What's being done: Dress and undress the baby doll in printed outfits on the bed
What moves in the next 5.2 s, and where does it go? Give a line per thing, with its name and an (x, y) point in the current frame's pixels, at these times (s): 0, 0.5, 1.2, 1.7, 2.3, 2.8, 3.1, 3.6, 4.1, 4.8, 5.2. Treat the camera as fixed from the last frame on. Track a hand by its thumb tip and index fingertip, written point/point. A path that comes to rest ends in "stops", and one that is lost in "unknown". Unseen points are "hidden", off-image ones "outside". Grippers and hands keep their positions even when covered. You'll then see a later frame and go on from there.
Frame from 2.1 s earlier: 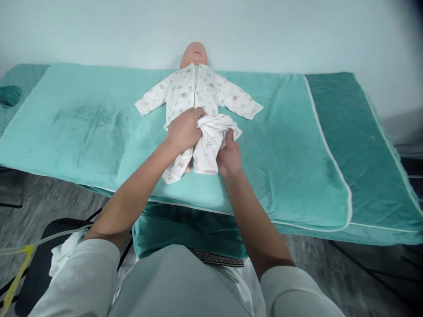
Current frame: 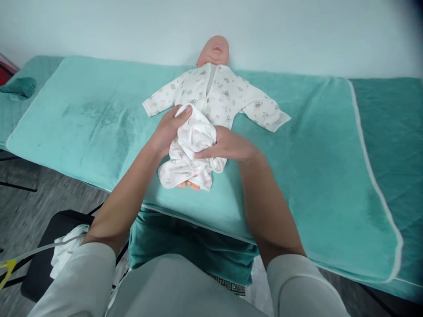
white printed baby pants: (192, 148) (192, 150) (190, 151) (191, 154) (186, 187) (184, 183) (188, 178) (185, 158) (184, 156) (189, 157) (189, 157)
white printed baby shirt: (209, 92) (209, 92) (209, 92) (209, 92) (209, 92) (209, 92) (209, 92) (209, 92) (209, 92) (199, 95) (204, 101)
left hand: (192, 104)/(194, 115) (197, 119)/(200, 121) (189, 120)/(192, 124) (191, 131)/(191, 134) (172, 193)/(172, 185) (170, 182)/(174, 177) (167, 169)/(173, 166) (168, 132)/(163, 148) (162, 115)/(167, 128) (178, 125)/(182, 123) (144, 115)/(141, 118)
right hand: (191, 157)/(188, 143) (193, 152)/(192, 141) (191, 142)/(189, 134) (188, 146)/(185, 139) (190, 164)/(191, 160) (190, 162)/(191, 163) (184, 160)/(189, 160) (189, 151)/(186, 150) (183, 145)/(184, 143) (205, 124)/(207, 129) (291, 111)/(289, 123)

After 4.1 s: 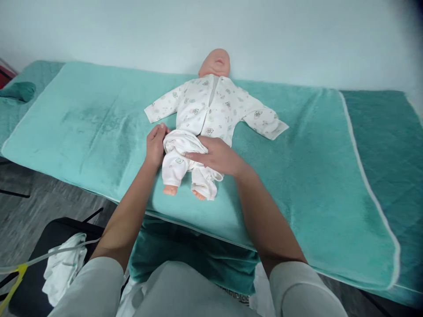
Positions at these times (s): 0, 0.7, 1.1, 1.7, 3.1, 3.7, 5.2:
white printed baby pants: (187, 163) (192, 164) (192, 164) (193, 167) (196, 166) (195, 162) (199, 152)
left hand: (166, 122)/(170, 135) (181, 133)/(185, 130) (147, 122)/(143, 124) (176, 148)/(178, 145) (175, 152)/(175, 153) (174, 144)/(171, 145) (179, 144)/(184, 141)
right hand: (187, 152)/(188, 150) (208, 132)/(209, 136) (292, 121)/(289, 132) (214, 164)/(219, 160) (223, 148)/(224, 147) (217, 148)/(223, 149) (215, 146)/(218, 145)

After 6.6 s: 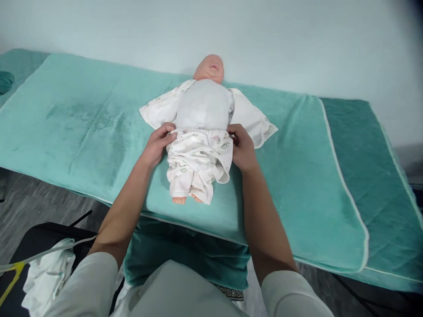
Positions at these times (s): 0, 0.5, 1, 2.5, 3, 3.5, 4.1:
white printed baby pants: (197, 159) (193, 154) (192, 160) (195, 149) (196, 144) stops
left hand: (177, 135)/(173, 136) (179, 106)/(171, 112) (192, 126)/(186, 123) (184, 119)/(185, 117) (179, 114)/(183, 107) (183, 117)/(185, 119) (182, 114)/(185, 115)
right hand: (222, 140)/(223, 136) (222, 139)/(221, 138) (215, 140)/(222, 140) (218, 133)/(221, 131) (219, 120)/(222, 123) stops

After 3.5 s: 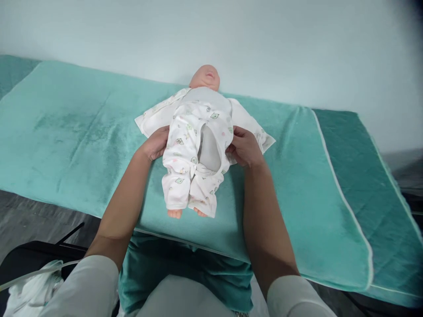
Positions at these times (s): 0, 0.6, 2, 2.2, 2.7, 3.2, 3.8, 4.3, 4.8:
white printed baby pants: (197, 156) (196, 157) (197, 152) (197, 152) (198, 154) (198, 156) (196, 160) (194, 167) (195, 153)
left hand: (182, 130)/(184, 131) (180, 127)/(184, 127) (176, 126)/(182, 127) (178, 128)/(185, 129) (184, 129)/(189, 130) (184, 132)/(183, 133) (182, 123)/(178, 123) (196, 123)/(188, 122) (186, 95)/(178, 101)
right hand: (220, 135)/(224, 135) (221, 133)/(222, 133) (217, 128)/(214, 126) (218, 127)/(216, 128) (219, 129)/(220, 127) (222, 128)/(225, 127) (219, 128)/(220, 128) (213, 130)/(218, 127) (210, 100)/(214, 101)

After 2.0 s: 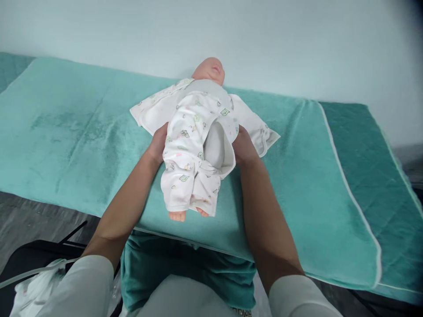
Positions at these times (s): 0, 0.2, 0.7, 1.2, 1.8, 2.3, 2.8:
white printed baby pants: (198, 150) (198, 150) (198, 152) (198, 154) (197, 158) (194, 166) (195, 150)
baby doll: (202, 122) (202, 121) (202, 122) (203, 123) (200, 126) (198, 129) (198, 129)
left hand: (175, 123)/(182, 124) (177, 125)/(185, 126) (183, 126)/(189, 127) (183, 129)/(182, 131) (181, 120)/(177, 119) (196, 119)/(188, 118) (185, 90)/(176, 96)
right hand: (218, 125)/(215, 122) (219, 123)/(217, 124) (220, 125)/(221, 123) (223, 124)/(226, 123) (220, 124)/(222, 124) (214, 126)/(219, 123) (210, 95)/(214, 96)

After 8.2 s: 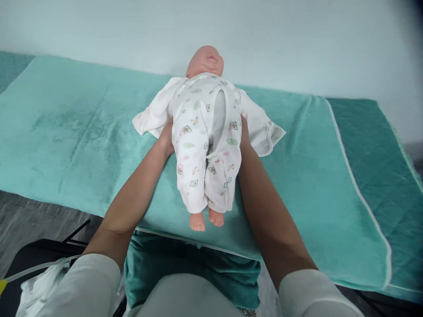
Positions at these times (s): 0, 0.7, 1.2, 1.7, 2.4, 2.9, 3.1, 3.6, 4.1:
white printed baby pants: (206, 139) (204, 138) (200, 154) (198, 154) (200, 148) (202, 150) (202, 150) (201, 156) (200, 152)
baby doll: (206, 120) (205, 120) (202, 136) stops
left hand: (184, 113)/(192, 115) (182, 120)/(188, 118) (179, 207)/(181, 194) (175, 215)/(179, 212) (196, 226)/(205, 215) (211, 217)/(213, 209) (205, 213)/(206, 215) (195, 225)/(196, 226) (173, 152)/(178, 141)
right hand: (221, 111)/(223, 115) (230, 110)/(219, 112) (207, 214)/(209, 203) (194, 207)/(191, 206) (217, 206)/(218, 197) (216, 221)/(218, 220) (216, 217)/(217, 212) (222, 232)/(222, 233) (224, 165)/(218, 159)

